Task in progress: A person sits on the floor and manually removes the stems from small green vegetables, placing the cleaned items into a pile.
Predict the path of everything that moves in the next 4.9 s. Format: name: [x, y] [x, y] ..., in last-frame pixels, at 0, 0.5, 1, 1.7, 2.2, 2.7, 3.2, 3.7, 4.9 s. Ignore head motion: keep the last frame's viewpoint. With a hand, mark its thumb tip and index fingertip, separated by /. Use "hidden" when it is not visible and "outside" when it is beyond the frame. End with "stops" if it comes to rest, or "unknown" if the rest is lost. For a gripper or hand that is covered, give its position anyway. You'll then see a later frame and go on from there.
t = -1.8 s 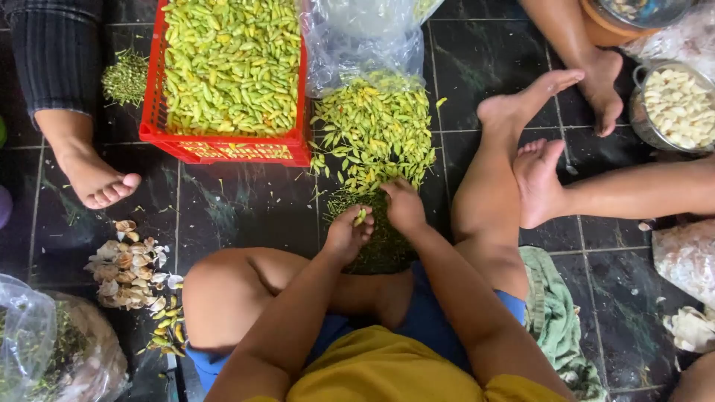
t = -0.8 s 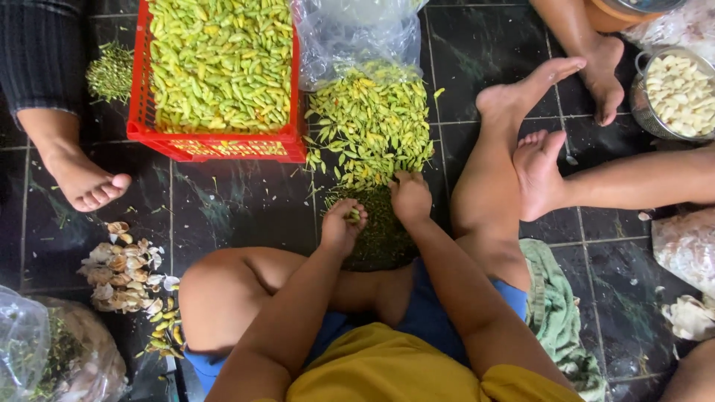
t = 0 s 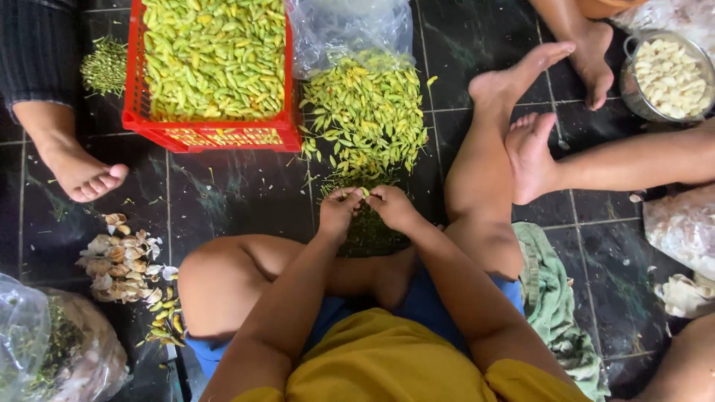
handful of green chilies: [351, 201] [354, 201] [356, 211] [350, 213] [349, 205] [348, 217] [344, 206] [343, 210] [363, 215]
left hand: [360, 191]/[357, 190] [355, 192]/[354, 195] [367, 195]/[362, 197] [353, 195]/[355, 202] [364, 200]/[359, 198] [350, 204]/[351, 201] [362, 203]/[355, 203] [348, 198]/[346, 198] [375, 221]/[374, 216]
right hand: [370, 194]/[371, 198] [368, 195]/[377, 205] [372, 201]/[369, 207] [381, 178]/[388, 179] [368, 204]/[373, 209] [369, 176]/[373, 180] [368, 207]/[368, 212] [367, 192]/[374, 188] [385, 198]/[387, 199]

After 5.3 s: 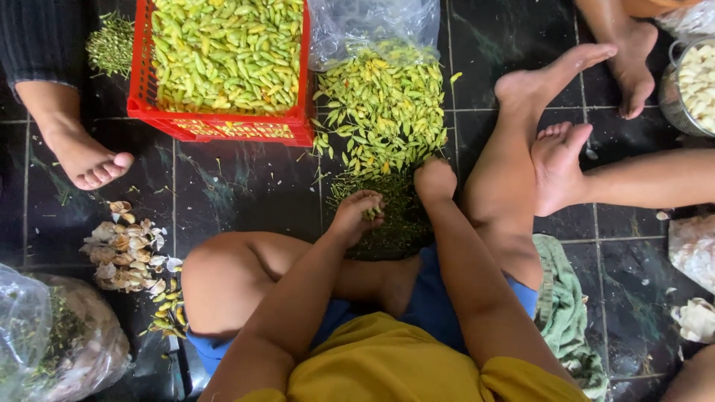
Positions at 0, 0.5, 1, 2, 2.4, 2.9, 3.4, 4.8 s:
handful of green chilies: [371, 212] [371, 204] [366, 210] [363, 196] [365, 194] hidden hidden hidden
left hand: [376, 199]/[380, 198] [384, 207]/[379, 206] [371, 196]/[375, 196] [376, 190]/[373, 189] [383, 199]/[378, 191] [223, 4]/[182, 1] [377, 193]/[373, 196] [364, 188]/[365, 191]
right hand: [423, 165]/[430, 174] [384, 197]/[384, 196] [389, 159]/[390, 153] [383, 185]/[382, 185] [390, 182]/[383, 183] [409, 200]/[407, 197] [382, 204]/[382, 200] [388, 195]/[385, 197]

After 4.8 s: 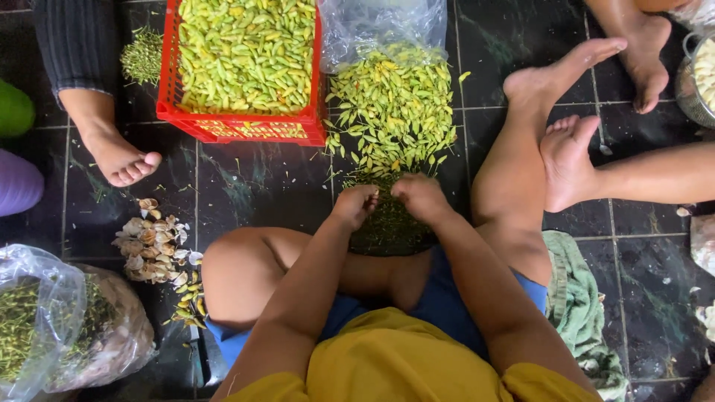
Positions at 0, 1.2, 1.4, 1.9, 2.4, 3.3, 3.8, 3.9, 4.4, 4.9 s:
handful of green chilies: [370, 201] [365, 199] [368, 193] [365, 190] [360, 183] [362, 183] [355, 194] [358, 187] [371, 193] [374, 190]
left hand: [376, 187]/[376, 191] [366, 180]/[369, 187] [369, 184]/[367, 181] [377, 180]/[372, 182] [368, 178]/[368, 174] [360, 171]/[360, 166] [355, 173]/[353, 179] [368, 178]/[363, 180] [385, 193]/[380, 192] [389, 191]/[385, 189]
right hand: [399, 194]/[396, 195] [372, 202]/[377, 201] [394, 176]/[394, 174] [379, 188]/[381, 183] [394, 186]/[393, 184] [393, 187]/[391, 188] [376, 175]/[382, 176] [384, 170]/[382, 162] [395, 184]/[398, 185] [388, 189]/[392, 189]

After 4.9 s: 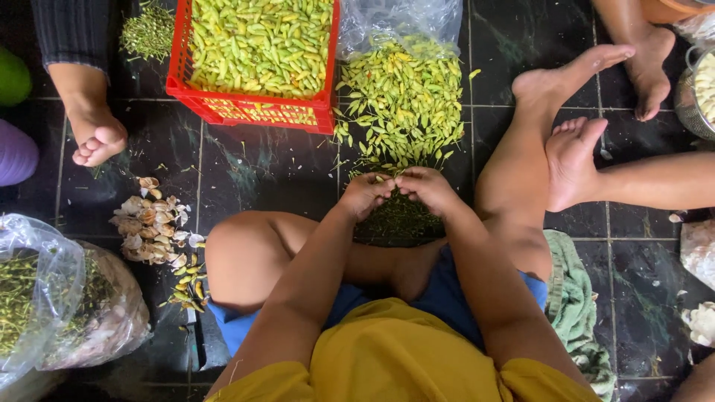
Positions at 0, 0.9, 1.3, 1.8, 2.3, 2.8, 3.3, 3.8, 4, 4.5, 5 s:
left hand: [396, 182]/[391, 180] [317, 34]/[285, 3] [408, 192]/[400, 188] [389, 180]/[387, 180] [392, 182]/[389, 179] [410, 190]/[400, 185] [388, 190]/[392, 187] [400, 183]/[393, 184] [399, 177]/[394, 183] [393, 195]/[392, 194] [393, 181]/[395, 183]
right hand: [395, 180]/[399, 180] [439, 163]/[435, 162] [437, 154]/[441, 159] [396, 186]/[396, 187] [435, 158]/[433, 160] [406, 180]/[406, 182] [428, 156]/[439, 142] [429, 158]/[435, 163] [407, 171]/[409, 172] [398, 182]/[395, 186] [429, 162]/[432, 161]

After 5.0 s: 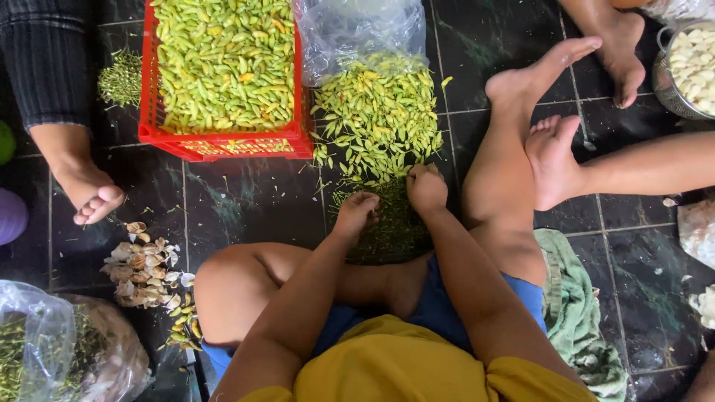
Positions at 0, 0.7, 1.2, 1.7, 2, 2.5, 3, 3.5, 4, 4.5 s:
right hand: [411, 176]/[414, 175] [403, 184]/[401, 186] [385, 195]/[387, 194] [398, 172]/[400, 172] [412, 173]/[412, 168] [387, 188]/[385, 192] [409, 171]/[414, 177] [399, 182]/[397, 180] [397, 172]/[400, 175] [410, 168]/[423, 170]

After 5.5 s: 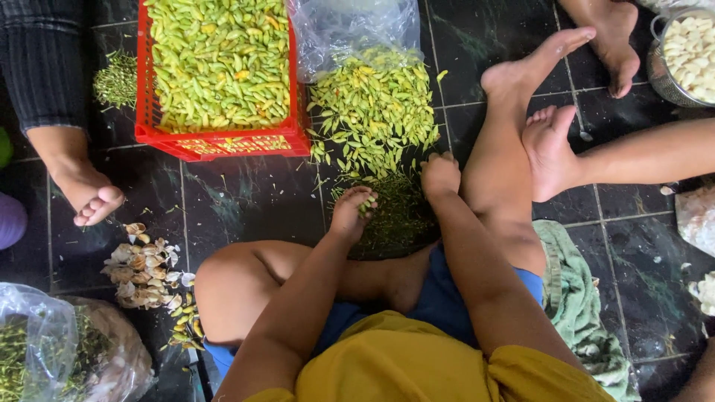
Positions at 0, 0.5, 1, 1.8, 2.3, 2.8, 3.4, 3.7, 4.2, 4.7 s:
handful of green chilies: [366, 204] [365, 199] [372, 212] [365, 206] [363, 199] [338, 188] hidden hidden hidden hidden
left hand: [366, 192]/[367, 190] [380, 198]/[374, 197] [375, 203]/[381, 200] [370, 189]/[369, 192] [377, 193]/[376, 198] [338, 174]/[339, 173] [248, 111]/[261, 117] [383, 237]/[369, 219] [355, 204]/[345, 193] [381, 219]/[373, 202]
right hand: [422, 160]/[432, 165] [374, 195]/[376, 192] [413, 176]/[422, 176] [420, 174]/[425, 175] [381, 197]/[381, 194] [385, 195]/[387, 193] [393, 183]/[396, 176] [399, 170]/[399, 167] [408, 170]/[417, 172] [401, 184]/[399, 184]

